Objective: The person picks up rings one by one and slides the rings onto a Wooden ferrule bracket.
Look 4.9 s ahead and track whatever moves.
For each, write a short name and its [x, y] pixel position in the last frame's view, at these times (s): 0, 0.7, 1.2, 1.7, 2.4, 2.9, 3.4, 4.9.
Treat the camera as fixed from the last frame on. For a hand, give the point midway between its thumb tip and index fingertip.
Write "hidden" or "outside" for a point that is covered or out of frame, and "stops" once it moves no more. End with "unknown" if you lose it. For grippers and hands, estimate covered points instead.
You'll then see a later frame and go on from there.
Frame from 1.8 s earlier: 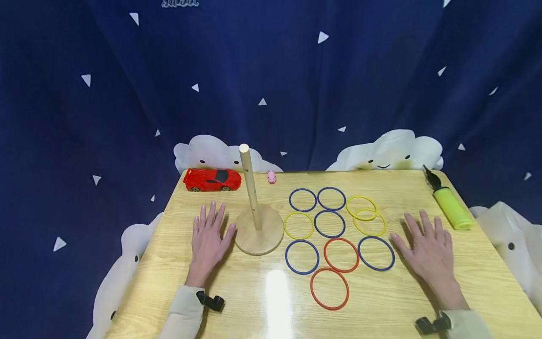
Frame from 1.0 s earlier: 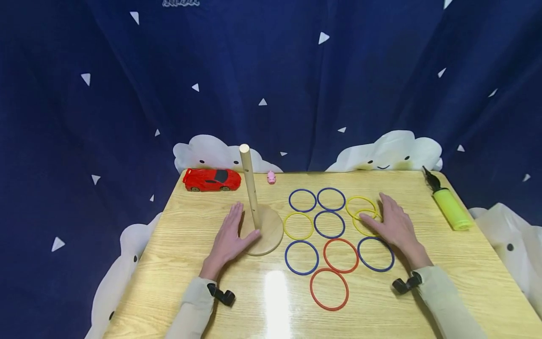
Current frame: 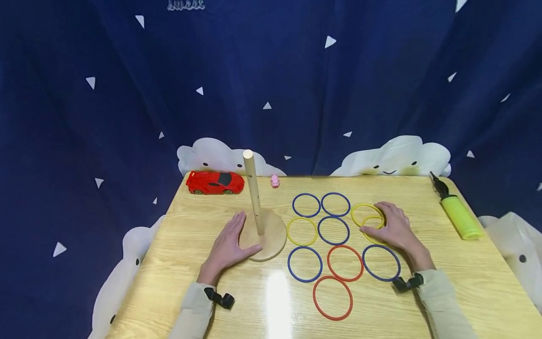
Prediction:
yellow plastic ring: [368, 217] [368, 217] [367, 213] [355, 202] [316, 165] [285, 143] [259, 157] [266, 229]
right hand: [370, 216] [372, 216] [371, 211] [358, 202] [321, 167] [290, 147] [264, 159] [269, 229]

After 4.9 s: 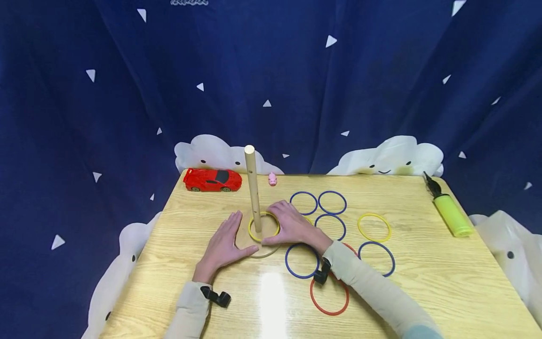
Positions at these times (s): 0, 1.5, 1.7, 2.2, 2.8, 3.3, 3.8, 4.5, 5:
right hand: [266, 227] [353, 216] [370, 220] [380, 225] stops

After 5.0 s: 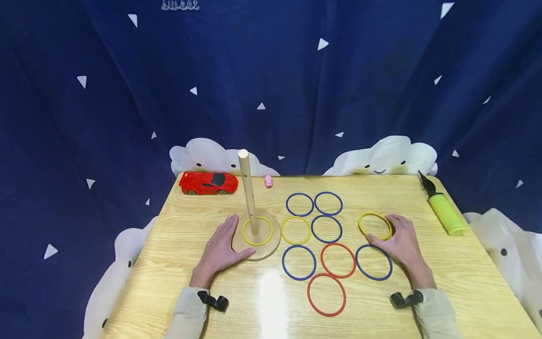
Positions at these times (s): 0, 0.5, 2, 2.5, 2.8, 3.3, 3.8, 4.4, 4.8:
yellow plastic ring: [375, 227] [371, 223] [316, 156] [287, 141] [268, 144] [256, 162] [257, 180] [259, 209] [258, 222]
right hand: [379, 228] [375, 223] [322, 158] [292, 142] [273, 146] [262, 162] [263, 180] [263, 208] [262, 220]

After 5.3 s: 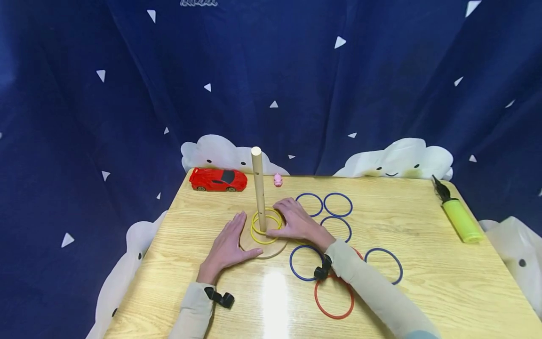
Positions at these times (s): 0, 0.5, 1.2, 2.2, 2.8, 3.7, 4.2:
right hand: [272, 221] [288, 214] [335, 226] [384, 262] [389, 265] [392, 267] [391, 261]

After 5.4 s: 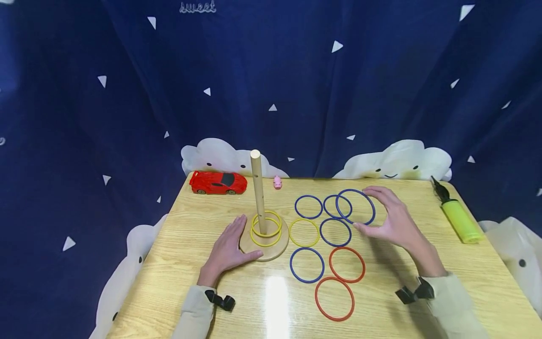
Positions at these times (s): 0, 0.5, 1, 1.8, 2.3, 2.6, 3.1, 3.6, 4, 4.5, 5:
blue plastic ring: [356, 207] [331, 186] [300, 167] [269, 169] [268, 200] [273, 217] [274, 229] stops
right hand: [362, 209] [339, 188] [307, 169] [277, 169] [275, 201] [277, 217] [280, 229] [305, 232] [331, 243] [350, 258] [352, 259]

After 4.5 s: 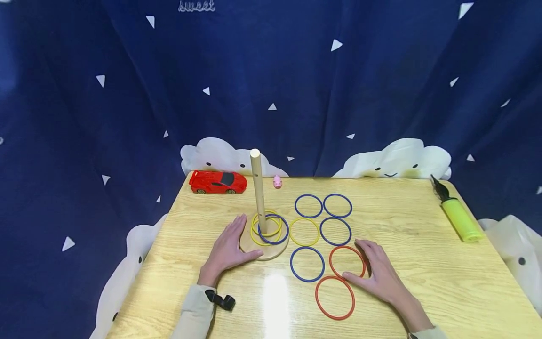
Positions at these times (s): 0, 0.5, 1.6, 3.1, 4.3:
red plastic ring: [347, 264] [350, 260] [355, 258] [339, 256] [294, 161]
right hand: [351, 257] [352, 258] [356, 260] [340, 256] [299, 165]

